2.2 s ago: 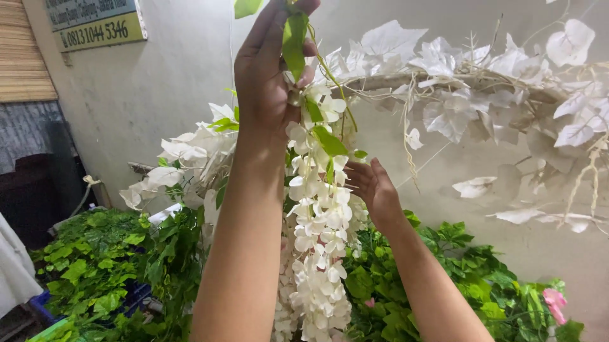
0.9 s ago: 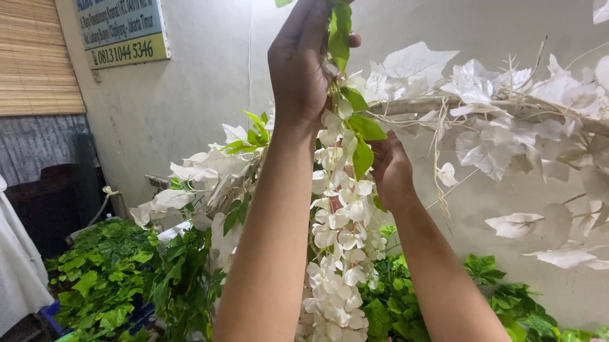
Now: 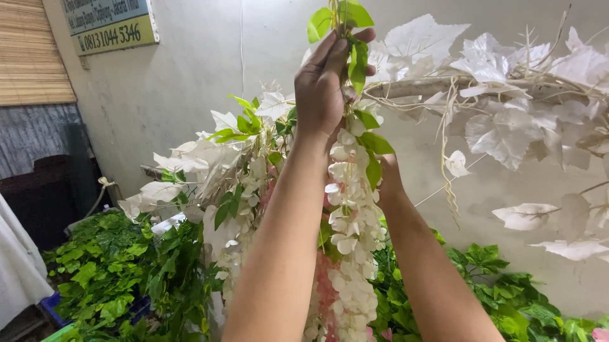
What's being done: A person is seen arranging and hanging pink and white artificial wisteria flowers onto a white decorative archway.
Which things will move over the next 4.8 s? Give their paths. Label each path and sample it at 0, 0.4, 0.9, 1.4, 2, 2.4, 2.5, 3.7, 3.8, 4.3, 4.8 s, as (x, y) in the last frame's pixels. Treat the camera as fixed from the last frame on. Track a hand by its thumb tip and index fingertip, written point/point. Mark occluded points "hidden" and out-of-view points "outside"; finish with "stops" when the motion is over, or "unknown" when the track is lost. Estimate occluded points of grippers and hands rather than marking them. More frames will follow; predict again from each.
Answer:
white wisteria spray: (352, 195) (349, 189) (350, 191) (350, 199) (352, 221) (352, 232) (352, 231) (354, 227) (354, 224) (354, 228) (351, 231)
left hand: (342, 45)/(351, 23) (333, 39)/(345, 20) (339, 45)/(348, 26) (335, 62)/(345, 45) (345, 99)/(350, 94) (343, 115)/(349, 110) (347, 111)/(353, 106) (347, 126)/(356, 120) (346, 126)/(355, 119) (346, 133)/(359, 133) (334, 140)/(346, 140)
right hand: (358, 149)/(354, 140) (358, 145)/(367, 149) (359, 156)/(371, 159) (365, 167)/(374, 168) (350, 198)/(355, 199) (346, 208)/(350, 208) (347, 207)/(350, 207) (355, 212)/(355, 211) stops

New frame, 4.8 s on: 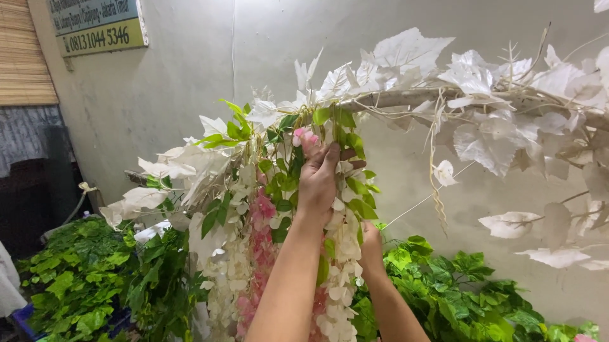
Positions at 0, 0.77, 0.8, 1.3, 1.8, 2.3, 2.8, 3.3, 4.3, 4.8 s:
white wisteria spray: (344, 237) (343, 240) (344, 240) (353, 245) (357, 253) (358, 262) (358, 265) (349, 268) (367, 286) (391, 254)
left hand: (327, 147)/(340, 147) (337, 174)/(337, 168) (341, 177)/(341, 171) (353, 201)/(349, 205) (347, 232)/(340, 223) (341, 298)/(348, 298) outside/(327, 334) outside outside outside
right hand: (349, 219)/(346, 218) (366, 192)/(363, 185) (357, 194)/(356, 186) (359, 211)/(372, 205) (369, 235)/(366, 248) (405, 307)/(403, 292) outside outside outside outside

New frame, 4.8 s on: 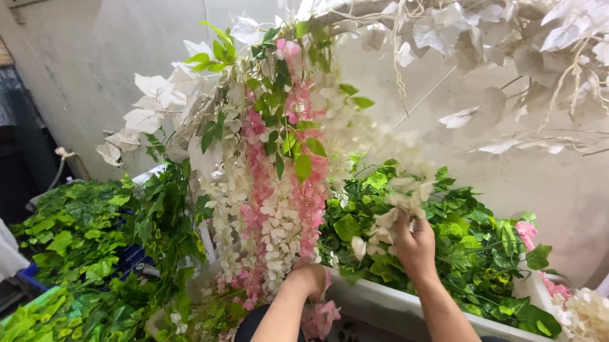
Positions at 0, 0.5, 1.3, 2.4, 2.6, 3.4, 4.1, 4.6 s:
white wisteria spray: (366, 147) (337, 166) (334, 162) (333, 153) stops
pink wisteria spray: (306, 166) (306, 166) (306, 166) (306, 166) (306, 166) (303, 152) stops
left hand: (312, 294)/(317, 291) (340, 240)/(332, 252) (333, 215)/(331, 218) (303, 188)/(309, 190) (313, 186)/(323, 186) (311, 188)/(310, 183) (308, 187)/(310, 186) (318, 194)/(324, 190)
right hand: (400, 213)/(396, 210) (353, 250)/(355, 259) (356, 209)/(360, 190) (335, 182)/(338, 173) (318, 185)/(340, 166) (327, 192)/(317, 196) (336, 197)/(336, 208) (322, 199)/(319, 190)

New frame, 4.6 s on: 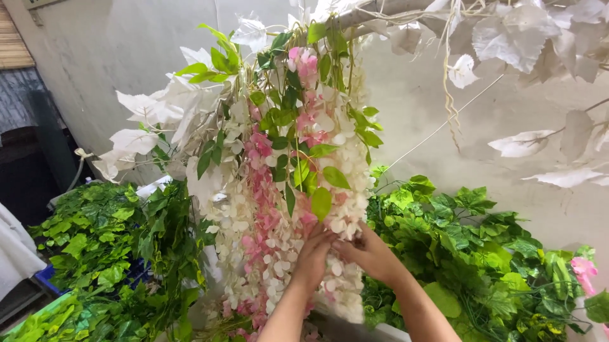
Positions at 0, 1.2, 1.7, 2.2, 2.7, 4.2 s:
white wisteria spray: (351, 181) (362, 177) (357, 168) (358, 168) (358, 168) (365, 182)
pink wisteria spray: (308, 181) (314, 176) (312, 177) (313, 179) (325, 186) (333, 191)
left hand: (331, 235)/(338, 226) (335, 226)/(320, 217) (297, 222)/(296, 227) (312, 227)/(300, 212) (295, 225)/(306, 223) (320, 231)/(333, 242)
right hand: (335, 243)/(332, 227) (364, 240)/(358, 254) (381, 217)/(383, 203) (328, 245)/(324, 222) (362, 223)/(359, 235) (357, 231)/(352, 231)

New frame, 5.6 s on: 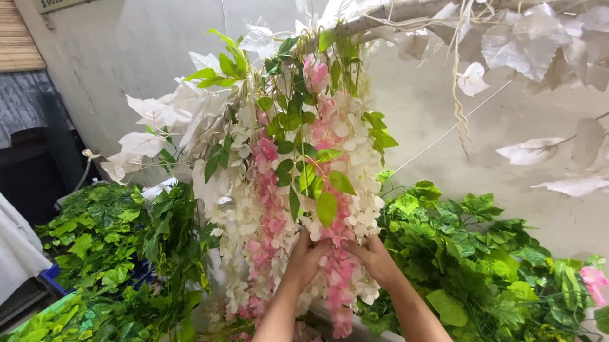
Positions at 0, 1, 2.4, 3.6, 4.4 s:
white wisteria spray: (364, 181) (357, 198) (353, 205) (352, 210) (343, 216)
pink wisteria spray: (333, 195) (318, 230) (316, 223) (306, 220) (312, 208)
left hand: (331, 237)/(304, 225) (316, 267)/(289, 248) (313, 257)/(323, 251) (282, 250)/(279, 257) (284, 240)/(285, 243)
right hand: (344, 244)/(356, 248) (340, 273)/(343, 260) (341, 279)/(341, 280) (366, 257)/(357, 255) (370, 229)/(367, 225)

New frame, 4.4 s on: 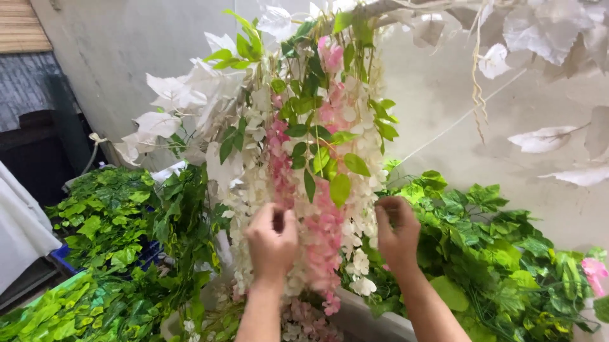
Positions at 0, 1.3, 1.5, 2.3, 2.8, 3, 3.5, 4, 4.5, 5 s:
green leaf sprig: (326, 161) (323, 153) (322, 145) (352, 134) (369, 117) (395, 93) (419, 38) (415, 28) (412, 22) (427, 10)
left hand: (295, 216)/(295, 219) (307, 157)/(311, 163) (332, 154)/(330, 160) (314, 118)/(318, 95) (342, 90)/(347, 80) (354, 85)/(361, 76) (372, 59)/(366, 60) (380, 46)/(374, 49) (379, 37)/(375, 39) (388, 21)/(388, 20)
right hand: (378, 208)/(375, 204) (371, 143)/(367, 132) (340, 131)/(344, 128) (356, 118)/(352, 108) (374, 123)/(372, 80) (393, 96)/(396, 72) (410, 48)/(402, 55) (402, 36)/(397, 40) (403, 22)/(397, 27) (423, 24)/(420, 24)

